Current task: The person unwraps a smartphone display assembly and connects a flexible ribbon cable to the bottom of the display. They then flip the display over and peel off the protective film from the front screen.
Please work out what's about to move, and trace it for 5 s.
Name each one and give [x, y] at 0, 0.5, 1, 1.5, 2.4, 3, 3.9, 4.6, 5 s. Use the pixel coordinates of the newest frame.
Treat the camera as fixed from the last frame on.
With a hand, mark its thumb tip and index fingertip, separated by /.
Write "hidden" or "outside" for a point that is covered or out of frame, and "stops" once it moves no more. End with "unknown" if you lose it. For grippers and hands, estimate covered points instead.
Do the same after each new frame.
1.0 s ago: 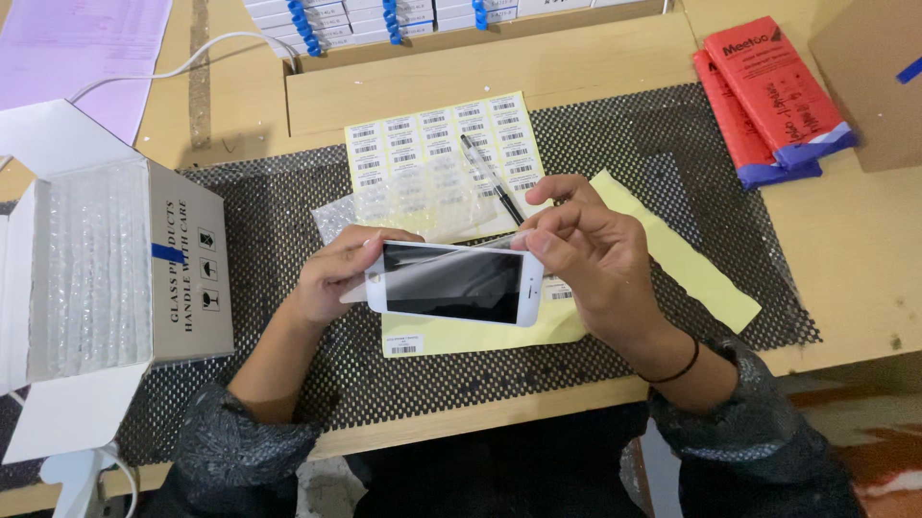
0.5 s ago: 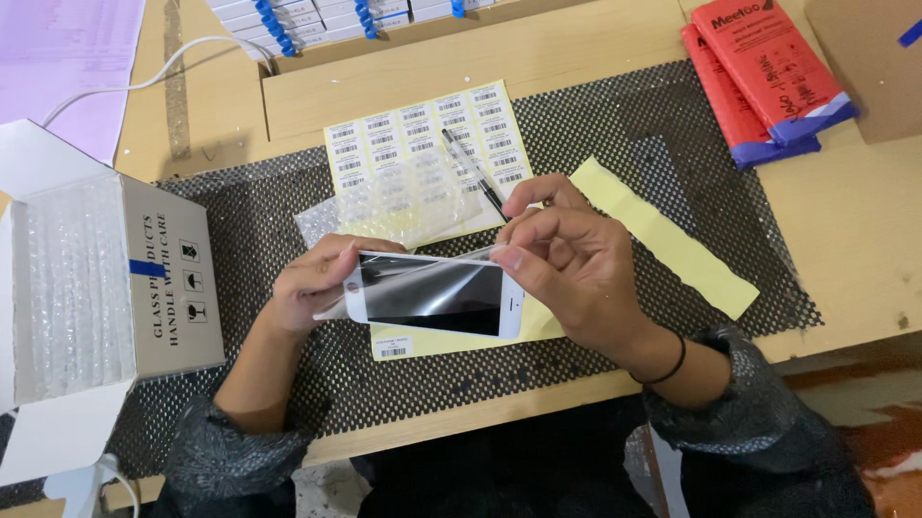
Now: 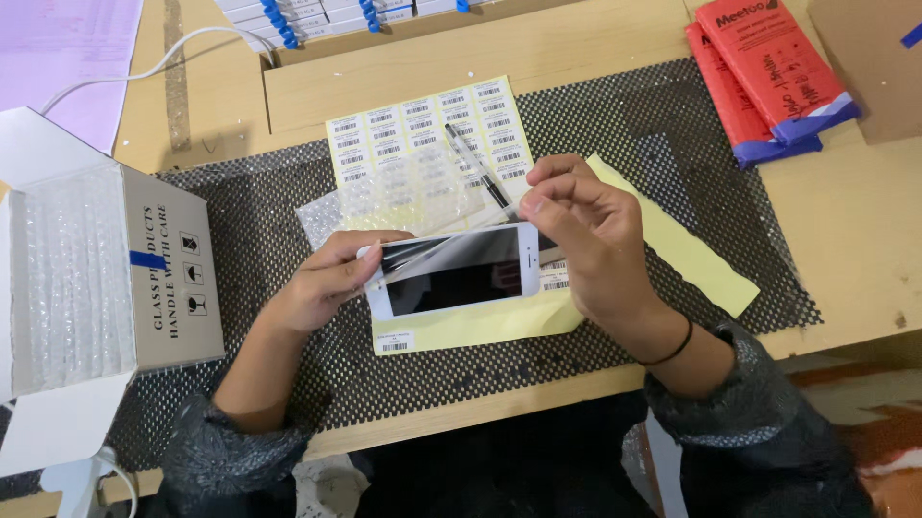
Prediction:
white smartphone display assembly: [452, 270] [460, 254] [440, 186] [420, 169] [441, 185] [438, 183] [441, 275] [444, 289] [445, 293]
clear protective film: [439, 252] [450, 236] [441, 198] [430, 196] [447, 197] [438, 189] [436, 276] [440, 288] [440, 290]
black squeegee with beige edge: hidden [519, 250] [519, 250] [519, 250] [519, 250] [519, 250] [519, 250] [495, 260] [507, 253]
clear bubble wrap sleeve: [389, 204] [389, 204] [389, 204] [389, 204] [389, 204] [389, 204] [317, 174] stops
left hand: [373, 250]/[418, 251] [399, 234]/[450, 230] [398, 240]/[411, 190] [401, 264]/[388, 185] [432, 261]/[422, 193] [436, 274]/[404, 205] [374, 207]/[377, 197] [415, 240]/[421, 226] [415, 240]/[422, 229]
right hand: [528, 203]/[525, 218] [535, 180]/[528, 197] [519, 193]/[529, 195] [534, 177]/[542, 179] [547, 149]/[547, 146] [495, 206]/[476, 181] [472, 271]/[459, 262] [503, 250]/[500, 230] [513, 268]/[520, 221]

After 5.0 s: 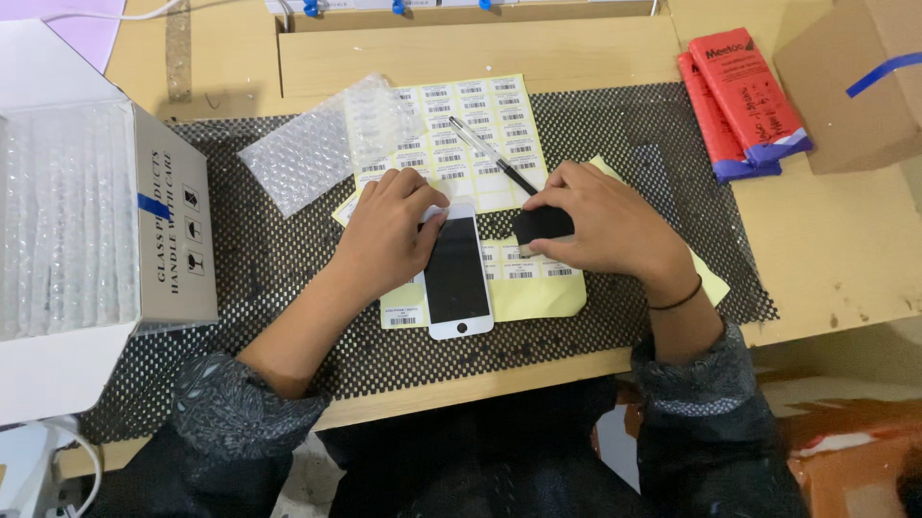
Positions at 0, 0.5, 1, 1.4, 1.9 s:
black squeegee with beige edge: [545, 229] [539, 243] [442, 343] [437, 361] [433, 363]
right hand: [531, 250]/[537, 209] [528, 264]/[538, 247] [464, 366]/[449, 355] [463, 373]/[445, 362] [465, 377]/[444, 362]

